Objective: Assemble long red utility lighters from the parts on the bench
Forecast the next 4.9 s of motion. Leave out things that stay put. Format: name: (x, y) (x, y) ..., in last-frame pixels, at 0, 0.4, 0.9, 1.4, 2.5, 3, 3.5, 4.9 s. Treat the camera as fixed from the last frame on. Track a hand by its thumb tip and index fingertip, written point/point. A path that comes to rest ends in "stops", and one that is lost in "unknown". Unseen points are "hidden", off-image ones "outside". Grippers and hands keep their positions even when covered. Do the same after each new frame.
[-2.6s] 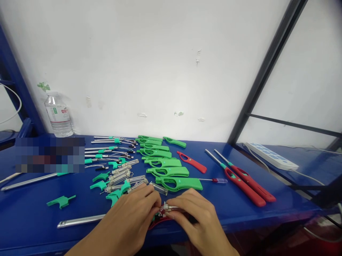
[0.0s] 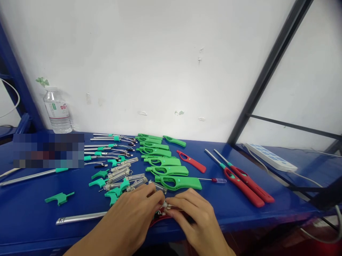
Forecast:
left hand: (149, 204)/(159, 213) (155, 199)/(157, 211) (154, 199)/(154, 213) (150, 199)/(156, 213) (152, 196)/(155, 210) (154, 198)/(157, 213) (153, 196)/(157, 207) (136, 203)/(144, 215)
right hand: (169, 207)/(165, 205) (169, 207)/(165, 204) (169, 207)/(165, 206) (169, 209)/(164, 206) (169, 208)/(166, 203) (170, 208)/(167, 204) (168, 208)/(167, 204) (176, 202)/(165, 207)

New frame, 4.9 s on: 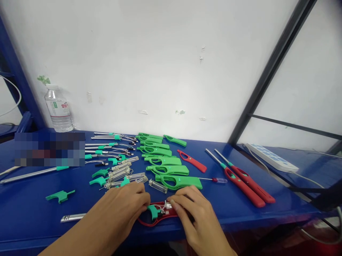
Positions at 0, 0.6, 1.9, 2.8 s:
left hand: (136, 202)/(143, 214) (130, 203)/(142, 213) (130, 202)/(146, 207) (125, 230)/(161, 210)
right hand: (175, 201)/(165, 206) (170, 208)/(167, 207) (172, 203)/(164, 206) (172, 204)/(165, 210)

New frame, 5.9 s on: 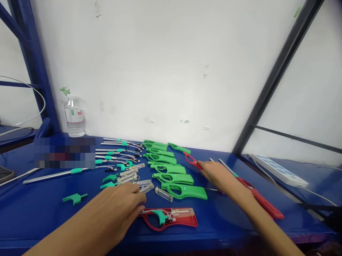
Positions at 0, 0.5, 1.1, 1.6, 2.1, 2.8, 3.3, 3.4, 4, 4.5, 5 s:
red utility lighter body with metal barrel: (165, 218) (159, 223) (159, 219) (160, 218) (160, 218) (166, 219) (167, 218) (167, 218) (171, 213) (173, 211) (177, 211)
red lighter cover shell: (194, 161) (172, 210) (169, 216) (171, 216) (170, 216) (177, 216) (178, 216) (179, 217) (183, 213) (185, 211) (188, 212)
left hand: (136, 203)/(143, 211) (139, 195)/(151, 182) (133, 214)/(147, 218) (132, 212)/(145, 219) (139, 209)/(140, 224) (137, 216)/(150, 222) (129, 218)/(147, 215) (123, 217)/(142, 214) (141, 207)/(157, 206) (145, 203)/(157, 200) (149, 206)/(156, 211)
right hand: (198, 173)/(198, 168) (185, 218)/(176, 212) (179, 221)/(172, 220) (179, 224)/(167, 215) (177, 227)/(172, 222) (174, 224)/(172, 212) (174, 227)/(172, 213) (174, 228)/(172, 213) (177, 222)/(177, 212) (181, 214)/(177, 210) (182, 216)/(182, 212)

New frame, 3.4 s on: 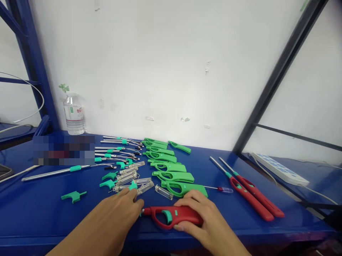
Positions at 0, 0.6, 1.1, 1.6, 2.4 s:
red utility lighter body with metal barrel: (167, 216) (170, 211) (172, 209) (176, 209) (176, 212)
red lighter cover shell: (178, 215) (183, 212) (184, 210) (188, 211) (187, 213)
left hand: (122, 215)/(142, 211) (140, 204)/(157, 204) (145, 201)/(157, 198) (149, 204)/(156, 209) (158, 208)/(154, 222)
right hand: (174, 226)/(172, 211) (177, 220)/(176, 210) (181, 212)/(177, 208) (181, 214)/(182, 210) (182, 214)/(184, 216)

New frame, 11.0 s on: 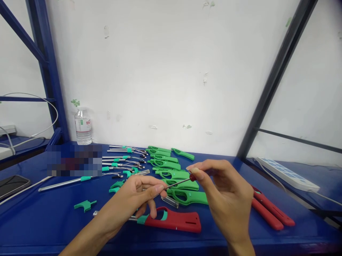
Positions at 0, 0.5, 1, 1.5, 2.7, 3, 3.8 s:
red utility lighter body with metal barrel: (163, 219) (163, 219) (163, 219) (149, 218) (148, 217) (146, 218) (161, 210)
red lighter cover shell: (175, 220) (175, 220) (175, 220) (181, 218) (181, 221) (184, 221) (169, 209)
small screwdriver with translucent handle: (187, 179) (189, 181) (194, 185) (211, 197) (205, 198) (209, 199) (197, 185)
left hand: (170, 184)/(167, 196) (172, 190)/(169, 199) (175, 199)/(178, 194) (195, 210)/(204, 206) (190, 212)/(200, 215) (192, 215)/(200, 215) (167, 214)/(179, 213)
right hand: (191, 169)/(192, 171) (193, 168)/(196, 171) (192, 171)/(195, 162) (216, 184)/(202, 170) (206, 182)/(194, 172) (204, 185)/(192, 175) (177, 178)/(183, 183)

